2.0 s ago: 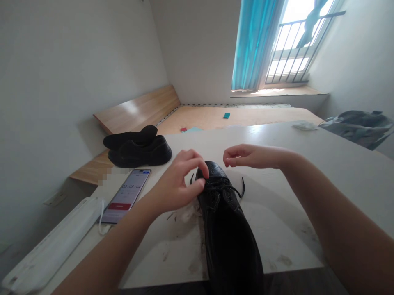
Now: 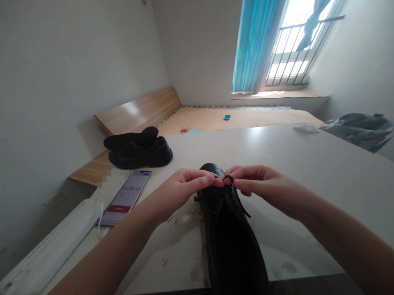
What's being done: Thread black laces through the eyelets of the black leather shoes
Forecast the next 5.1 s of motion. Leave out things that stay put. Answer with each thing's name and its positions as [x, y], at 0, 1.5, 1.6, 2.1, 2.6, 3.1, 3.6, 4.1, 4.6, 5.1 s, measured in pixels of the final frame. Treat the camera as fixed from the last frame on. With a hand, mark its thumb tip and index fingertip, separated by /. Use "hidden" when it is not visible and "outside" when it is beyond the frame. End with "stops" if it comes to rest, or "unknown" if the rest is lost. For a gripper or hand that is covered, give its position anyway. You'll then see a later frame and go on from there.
black shoelace: [226, 182] [224, 181] [225, 181] [222, 183] [222, 184] [224, 186] [225, 187] [220, 184] [223, 190] [225, 187]
left hand: [216, 177]/[222, 186] [221, 183]/[223, 175] [220, 183]/[223, 176] [220, 180]/[226, 175] [217, 184]/[230, 180] [220, 190]/[231, 178] [226, 189]/[229, 183] [222, 180]/[227, 186] [220, 187]/[225, 187] [218, 187]/[228, 182]
right hand: [232, 183]/[227, 186] [221, 183]/[220, 188] [220, 184]/[218, 190] [225, 187]/[223, 193] [222, 185]/[225, 196] [225, 185]/[229, 197] [227, 185]/[233, 195] [226, 185]/[228, 188] [230, 190]/[226, 193] [225, 188]/[225, 192]

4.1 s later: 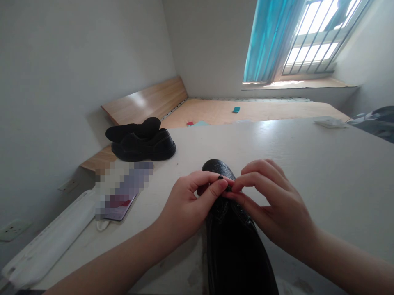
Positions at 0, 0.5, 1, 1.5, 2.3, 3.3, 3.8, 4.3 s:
black shoelace: [226, 186] [229, 194] [232, 190] [225, 181] [227, 194] stops
left hand: [228, 181]/[234, 188] [226, 190]/[232, 189] [223, 189]/[236, 185] [224, 202]/[245, 194] [220, 193]/[218, 199] [211, 198]/[208, 202] [205, 195]/[198, 201] [201, 197]/[197, 204]
right hand: [233, 188]/[236, 193] [238, 195]/[233, 199] [232, 191]/[231, 196] [230, 186]/[230, 197] [234, 180]/[238, 191] [236, 184]/[241, 193] [236, 185]/[244, 196] [240, 183]/[252, 194]

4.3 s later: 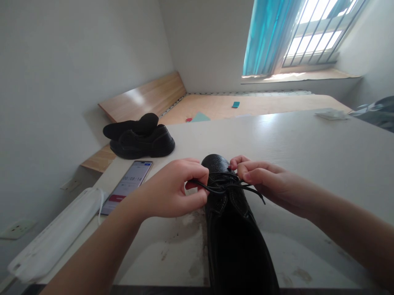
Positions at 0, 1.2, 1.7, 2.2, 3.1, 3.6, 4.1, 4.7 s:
black leather shoe: [236, 228] [236, 228] [236, 228] [258, 216] outside outside hidden hidden
black shoelace: [225, 185] [229, 184] [227, 185] [250, 170] outside outside hidden hidden
left hand: [200, 191]/[196, 198] [223, 189]/[203, 201] [218, 169]/[210, 188] [212, 162]/[212, 177] unknown
right hand: [239, 177]/[251, 187] [238, 179]/[261, 186] [247, 192]/[252, 193] [275, 269]/[297, 268] outside outside outside [160, 141]/[158, 128]

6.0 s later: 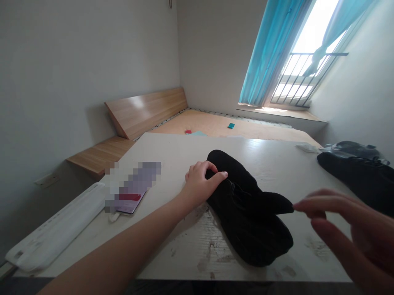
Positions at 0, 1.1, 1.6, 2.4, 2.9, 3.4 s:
black insole: [247, 184] [246, 186] [245, 178] [283, 223] [246, 190] [244, 180]
black shoelace: hidden [312, 178] [286, 201] hidden hidden hidden
left hand: [223, 173]/[217, 175] [214, 183]/[226, 167] [222, 181]/[225, 145] [222, 180]/[224, 191] [221, 163]/[223, 179] [226, 159]/[224, 183]
right hand: [305, 216]/[293, 208] [294, 146]/[308, 159] [263, 168]/[253, 168] [270, 200]/[263, 200] [255, 224]/[258, 172] [270, 202]/[261, 178]

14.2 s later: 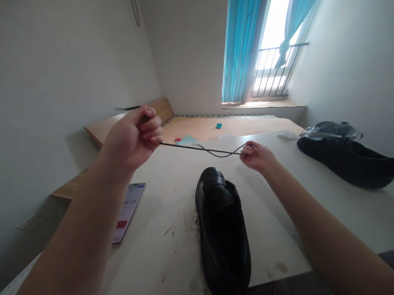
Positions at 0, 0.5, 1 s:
black shoelace: [203, 149] [168, 141] [188, 178]
right hand: [247, 140]/[248, 143] [277, 134]/[270, 135] [247, 144]/[249, 147]

